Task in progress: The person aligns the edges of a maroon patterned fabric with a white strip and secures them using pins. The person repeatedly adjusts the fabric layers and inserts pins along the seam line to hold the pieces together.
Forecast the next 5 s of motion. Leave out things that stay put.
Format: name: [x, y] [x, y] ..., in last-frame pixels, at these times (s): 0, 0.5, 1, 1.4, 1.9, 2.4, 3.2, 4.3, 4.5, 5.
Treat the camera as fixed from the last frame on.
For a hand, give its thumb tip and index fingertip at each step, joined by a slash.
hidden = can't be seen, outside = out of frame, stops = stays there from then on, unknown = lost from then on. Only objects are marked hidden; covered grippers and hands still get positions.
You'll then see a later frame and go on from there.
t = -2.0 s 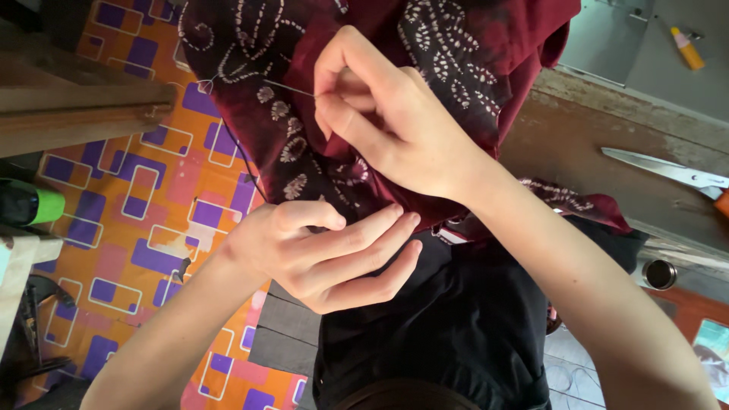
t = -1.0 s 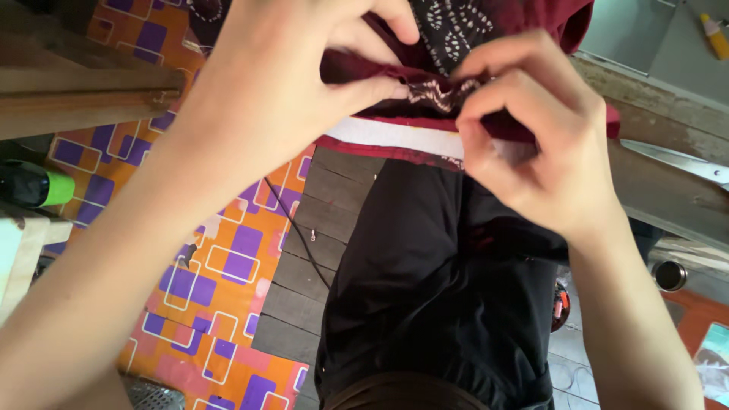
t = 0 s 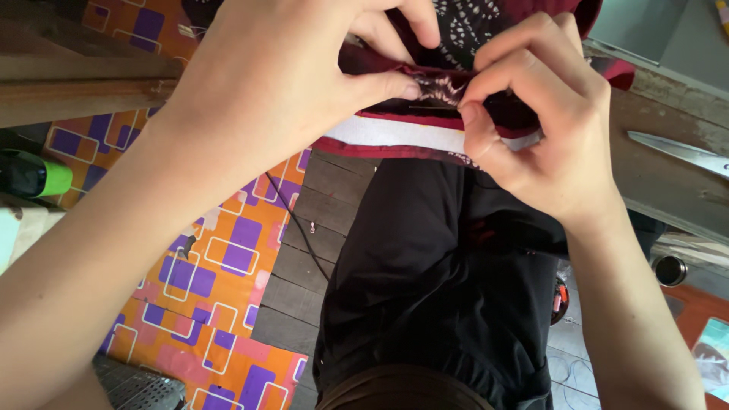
maroon patterned fabric with white strip: [421, 74] [423, 78] [421, 78] [424, 74] [426, 75] [425, 76] [421, 83] [434, 89] [439, 83] [434, 87]
thin metal sewing pin: [435, 107] [441, 102] [436, 93] [438, 85] [436, 84] [432, 91] [421, 101] [432, 118] [429, 112] [423, 120]
left hand: [418, 87]/[413, 41] [412, 88]/[422, 41] [411, 84]/[398, 58] [408, 81]/[392, 58] [413, 82]/[398, 47] [403, 78]/[391, 47] [393, 88]/[392, 46] [404, 113]/[401, 77] [408, 95]/[408, 60] [393, 112]/[388, 53]
right hand: [477, 110]/[486, 106] [481, 110]/[487, 105] [478, 109]/[484, 97] [487, 106]/[487, 94] [479, 106]/[481, 92] [466, 109]/[473, 100] [440, 106]/[459, 103] [444, 118]/[465, 114] [444, 121]/[463, 119] [426, 127]/[449, 119]

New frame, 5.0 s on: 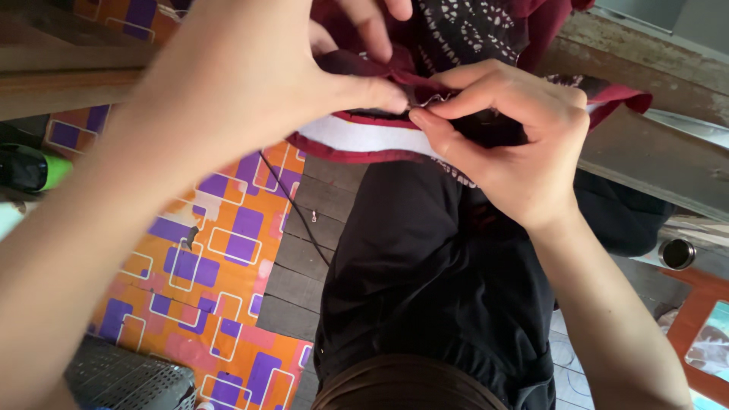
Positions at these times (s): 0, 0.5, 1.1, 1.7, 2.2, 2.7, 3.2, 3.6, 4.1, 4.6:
maroon patterned fabric with white strip: [427, 71] [422, 90] [416, 106] [418, 128] [427, 109] [377, 40] [373, 61] [366, 79] [376, 130] hidden
thin metal sewing pin: [417, 107] [419, 131] [426, 145] [438, 161] [424, 132] hidden hidden hidden hidden hidden
left hand: [383, 99]/[376, 35] [373, 109]/[375, 90] [385, 133]/[411, 78] [401, 151]/[452, 91] [409, 148]/[448, 70] [337, 90]/[380, 75] [310, 168]/[329, 187] [305, 198]/[339, 200] [351, 209]/[363, 227] unknown
right hand: [421, 114]/[444, 106] [431, 129]/[459, 126] [446, 148]/[478, 142] [454, 167]/[479, 159] [456, 162]/[488, 112] [458, 124]/[469, 130] [415, 196]/[410, 191] [396, 212]/[410, 189] [479, 83]/[472, 78] unknown

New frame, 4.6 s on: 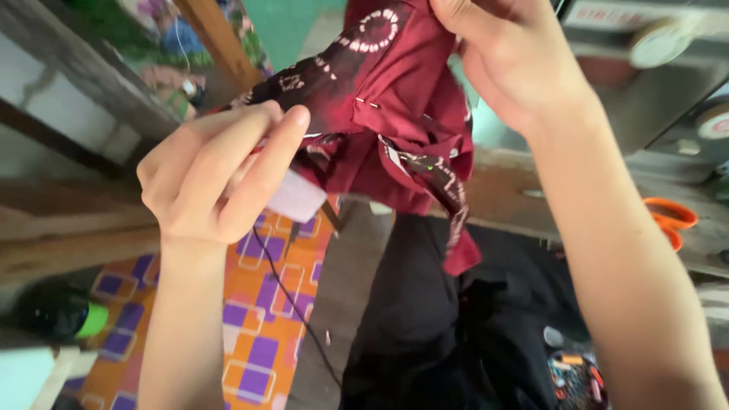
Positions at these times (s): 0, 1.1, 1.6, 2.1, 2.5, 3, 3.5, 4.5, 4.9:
maroon patterned fabric with white strip: [382, 120] [373, 173] [391, 166] [402, 162] [415, 153] [415, 155] [390, 164] [409, 170] [401, 178]
left hand: [264, 113]/[302, 110] [388, 128]/[388, 111] [408, 135]/[413, 123] [394, 132]/[385, 127] [405, 153]/[402, 147] [414, 173]/[411, 147] [380, 166]/[381, 150] [366, 207]/[390, 163] [361, 265]/[388, 233]
right hand: outside [427, 143]/[415, 135] [428, 147]/[427, 138] [416, 165]/[424, 155] [418, 176]/[424, 167] [428, 177]/[430, 168] [429, 159]/[435, 157] [444, 125]/[457, 123] [414, 160]/[417, 158]

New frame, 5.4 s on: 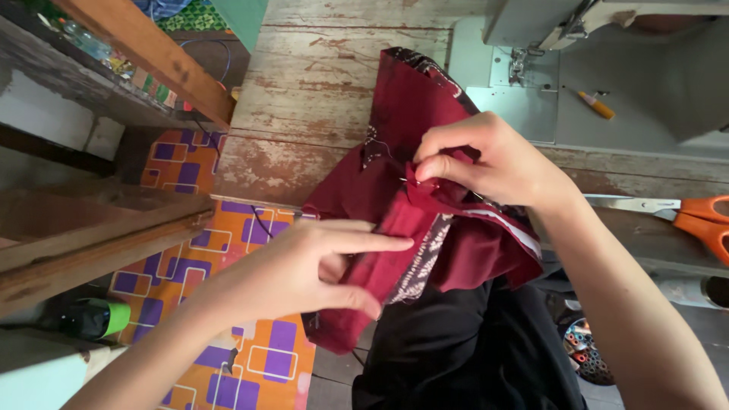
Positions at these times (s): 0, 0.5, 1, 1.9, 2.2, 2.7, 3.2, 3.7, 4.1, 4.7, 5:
maroon patterned fabric with white strip: [416, 199] [410, 199] [416, 189] [412, 184] [414, 189] [416, 183] [414, 187] [413, 191] [413, 162] [412, 151] [408, 175]
left hand: [373, 311]/[406, 250] [372, 278]/[407, 227] [367, 280]/[383, 235] [331, 290]/[351, 247] [337, 255]/[368, 220] [334, 225]/[366, 193] [346, 245]/[378, 195] [344, 261]/[378, 211] [330, 101]/[365, 72] [395, 91]/[409, 39] [400, 124]/[412, 80]
right hand: [418, 173]/[423, 173] [418, 175]/[415, 171] [438, 243]/[449, 207] [447, 247]/[456, 226] [450, 261]/[450, 251] [448, 207]/[451, 192] [451, 191]/[444, 176] [442, 193]/[444, 185] [475, 96]/[481, 90] [419, 113]/[421, 99] [417, 120]/[416, 103]

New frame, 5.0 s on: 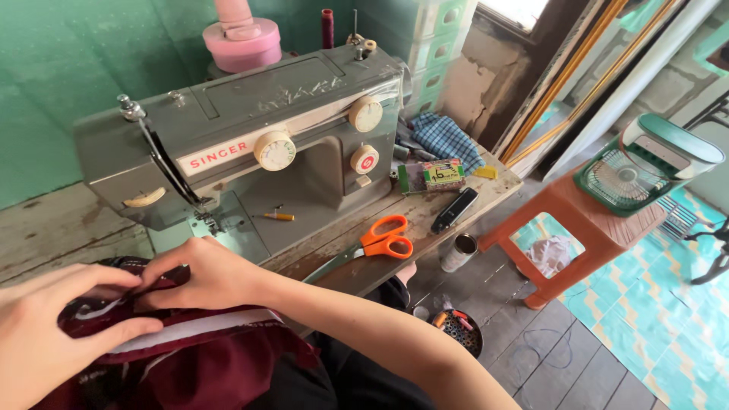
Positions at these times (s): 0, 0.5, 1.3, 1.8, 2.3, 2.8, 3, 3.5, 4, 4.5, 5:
maroon patterned fabric with white strip: [182, 347] [163, 359] [149, 378] [159, 378] [170, 374] [193, 370] [191, 366] [181, 375] [184, 370] [148, 348] [146, 352]
left hand: [143, 317]/[129, 280] [122, 333]/[118, 305] [124, 332]/[124, 308] [136, 321]/[130, 302] [144, 321]/[145, 304] [148, 325]/[149, 308] [132, 343]/[129, 328] [150, 333]/[143, 319] [147, 332]/[145, 316] [154, 385]/[162, 351] [147, 400]/[158, 357]
right hand: [153, 305]/[145, 293] [150, 323]/[141, 314] [151, 328]/[139, 314] [192, 291]/[180, 295] [207, 315]/[200, 303] [209, 326]/[204, 308] [209, 331]/[209, 316] [215, 315]/[215, 307] [214, 330]/[207, 313] [227, 336]/[230, 325] [227, 343]/[227, 329]

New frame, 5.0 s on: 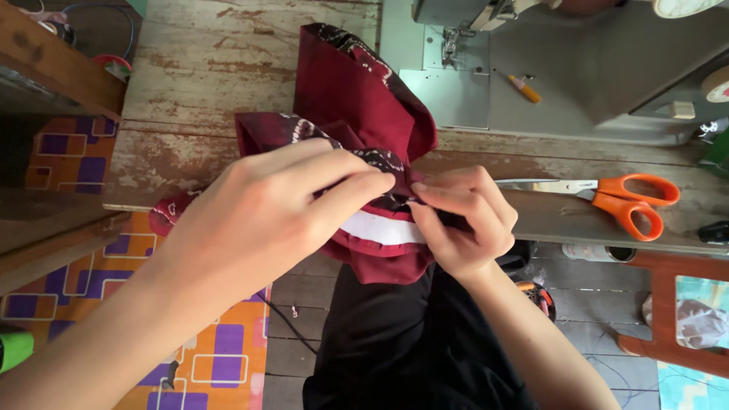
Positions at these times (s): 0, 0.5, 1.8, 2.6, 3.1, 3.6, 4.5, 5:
maroon patterned fabric with white strip: [353, 154] [348, 150] [315, 171] [412, 141] [387, 139] [359, 189] [369, 187] [372, 188]
left hand: [342, 209]/[377, 177] [343, 212]/[381, 186] [339, 130]/[348, 113] [516, 98]/[524, 88] [431, 86]/[439, 76] [387, 103]/[390, 97] [382, 123]/[377, 117] [379, 129]/[363, 132]
right hand: [411, 196]/[427, 186] [408, 199]/[423, 189] [689, 166]/[698, 149] outside [598, 183]/[609, 172] [420, 171]/[425, 162] [412, 169]/[426, 165] [411, 170]/[424, 168]

